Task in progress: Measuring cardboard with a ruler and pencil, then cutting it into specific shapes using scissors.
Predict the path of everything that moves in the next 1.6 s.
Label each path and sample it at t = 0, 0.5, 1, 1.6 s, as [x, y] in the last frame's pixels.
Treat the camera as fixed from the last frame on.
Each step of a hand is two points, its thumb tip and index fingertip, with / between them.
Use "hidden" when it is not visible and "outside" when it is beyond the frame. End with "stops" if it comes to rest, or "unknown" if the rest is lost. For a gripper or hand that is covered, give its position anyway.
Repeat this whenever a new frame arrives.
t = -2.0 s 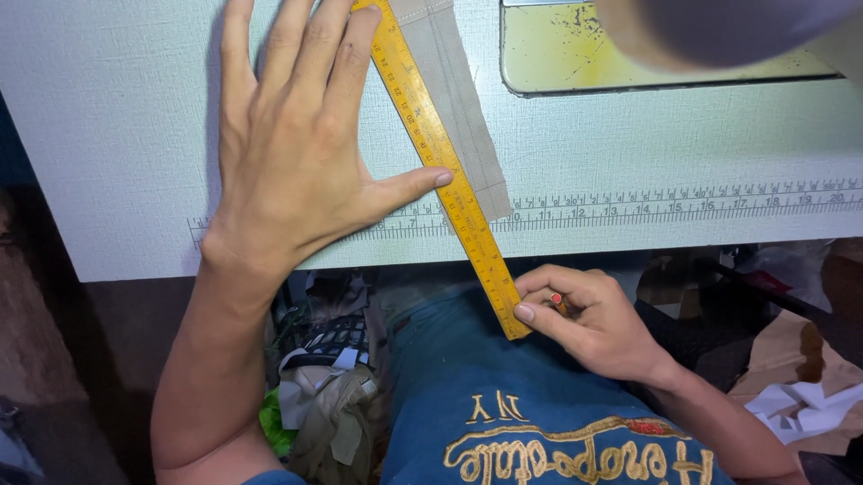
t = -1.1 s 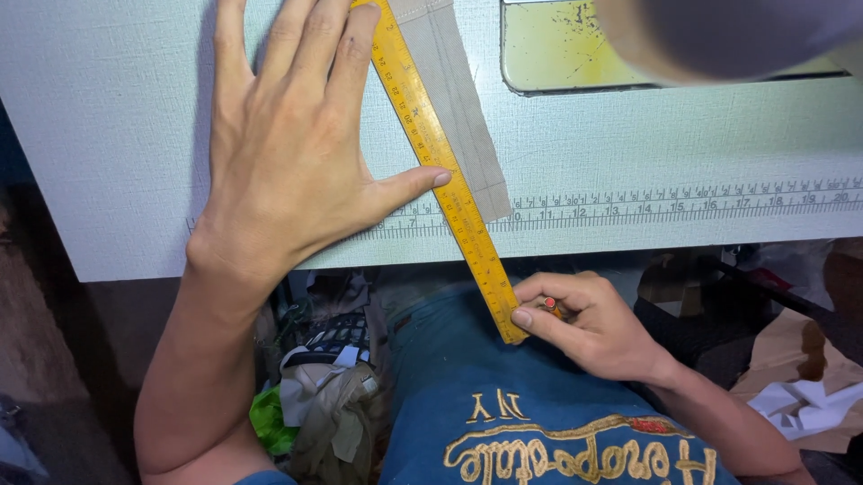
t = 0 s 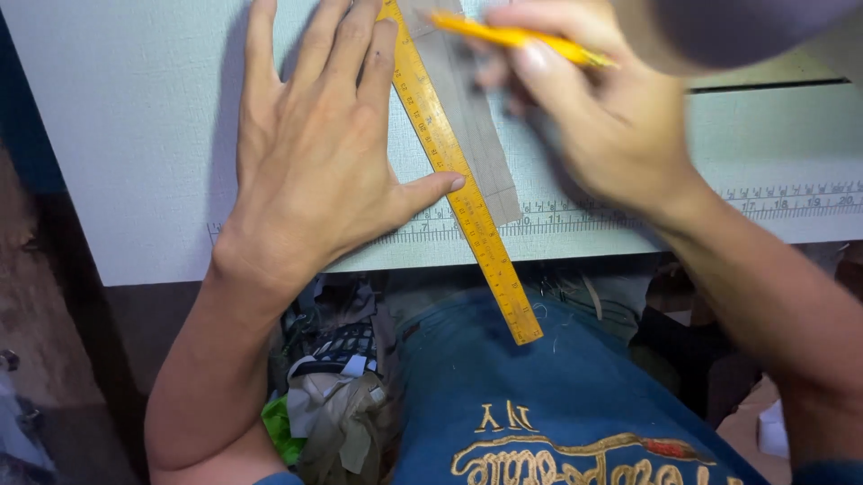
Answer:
yellow pencil: [519, 39] [487, 16] [464, 35] [435, 60]
left hand: [466, 174]/[386, 13] [467, 175]/[387, 14] [466, 175]/[389, 26] [468, 175]/[386, 43]
right hand: [530, 55]/[494, 34] outside/[456, 36] unknown

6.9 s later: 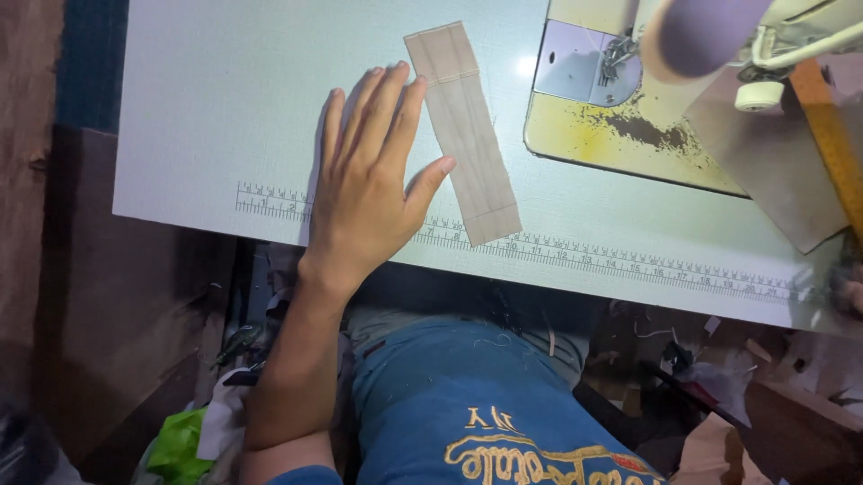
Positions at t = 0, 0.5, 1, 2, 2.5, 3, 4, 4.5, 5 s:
marked cardboard strip: [462, 132] [453, 129] [436, 124] stops
black-handled scissors: hidden [862, 319] [644, 371] [551, 319] [555, 321] [552, 319] [557, 327] [556, 321] [551, 317]
left hand: [454, 161]/[424, 83] [476, 201]/[434, 111] [469, 207]/[424, 109] stops

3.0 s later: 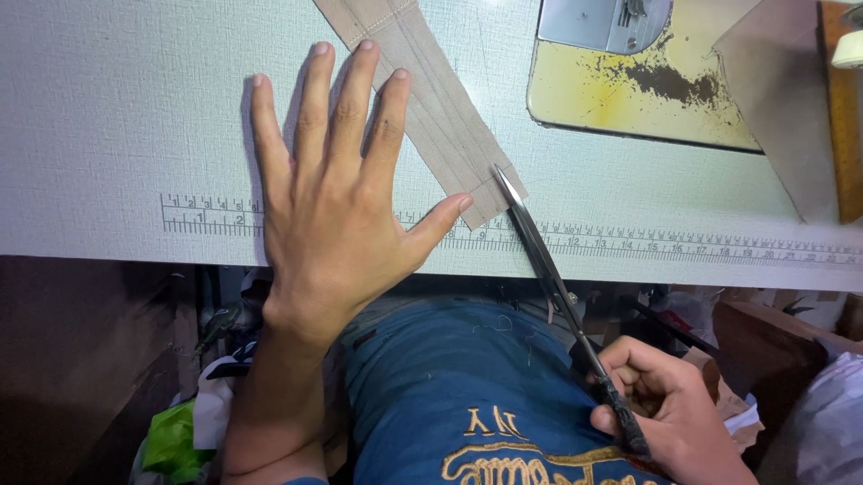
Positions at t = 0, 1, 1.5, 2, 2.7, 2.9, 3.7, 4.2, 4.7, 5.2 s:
marked cardboard strip: [426, 100] [425, 97] [425, 97] [426, 96] [424, 95] [423, 93] [419, 91] [415, 81] stops
black-handled scissors: [564, 303] [569, 311] [567, 305] [563, 302] [558, 303] [558, 302] [554, 288] [537, 266] [541, 271] [537, 253]
right hand: [586, 407]/[603, 397] [587, 408]/[605, 397] [589, 410]/[605, 396] [583, 407]/[599, 394] [580, 407]/[597, 396] [580, 407]/[596, 395] [575, 395]/[592, 381] [556, 379]/[579, 368] [559, 383]/[582, 374] [562, 370]/[578, 360]

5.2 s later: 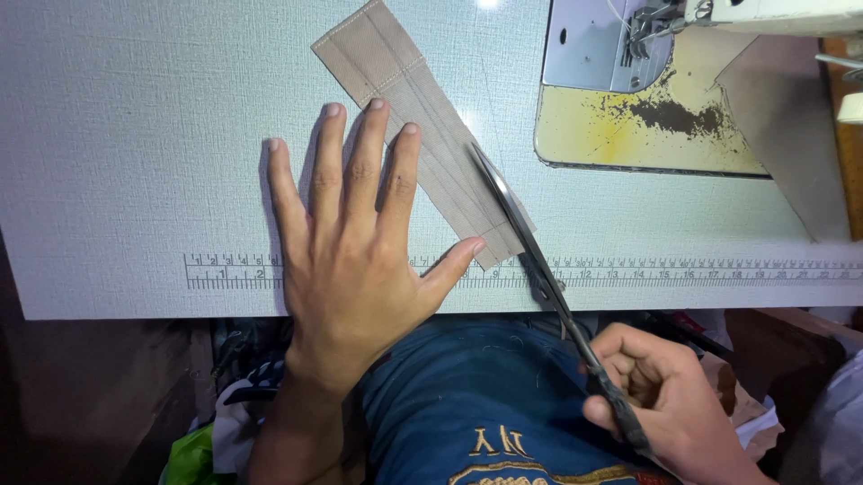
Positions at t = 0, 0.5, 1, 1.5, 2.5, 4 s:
marked cardboard strip: [423, 136] [426, 135] [425, 134] [427, 132] [436, 148] [476, 219]
black-handled scissors: [549, 284] [537, 269] [537, 269] [520, 240] [516, 234] [534, 259]
left hand: [485, 241]/[412, 128] [484, 239]/[412, 130] [484, 239]/[412, 131] [485, 237]/[413, 125] [500, 254]/[420, 148] [477, 215]/[428, 123]
right hand: [580, 403]/[595, 390] [560, 381]/[579, 376] [560, 385]/[583, 379] [543, 354]/[569, 349] [545, 350]/[567, 345] [563, 367]/[586, 364]

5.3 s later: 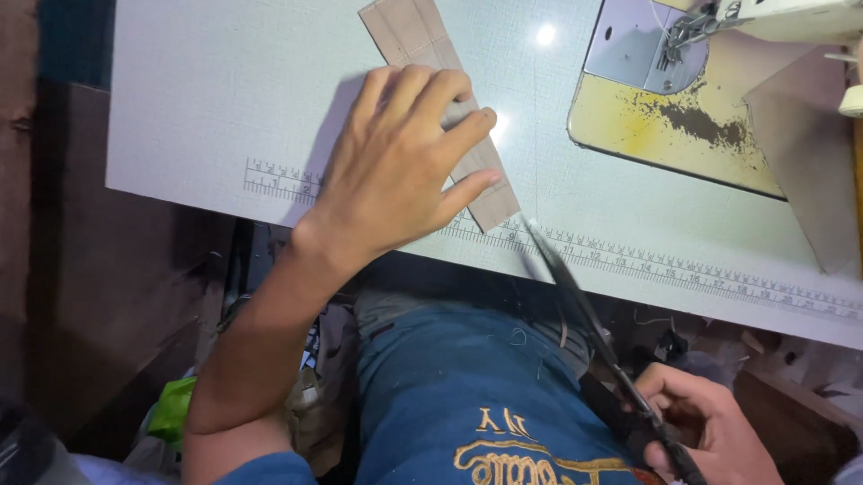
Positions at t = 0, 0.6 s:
black-handled scissors: [597, 337] [633, 328]
left hand: [497, 173]/[483, 124] [358, 53]/[431, 46]
right hand: [641, 437]/[635, 422] [661, 427]/[654, 412]

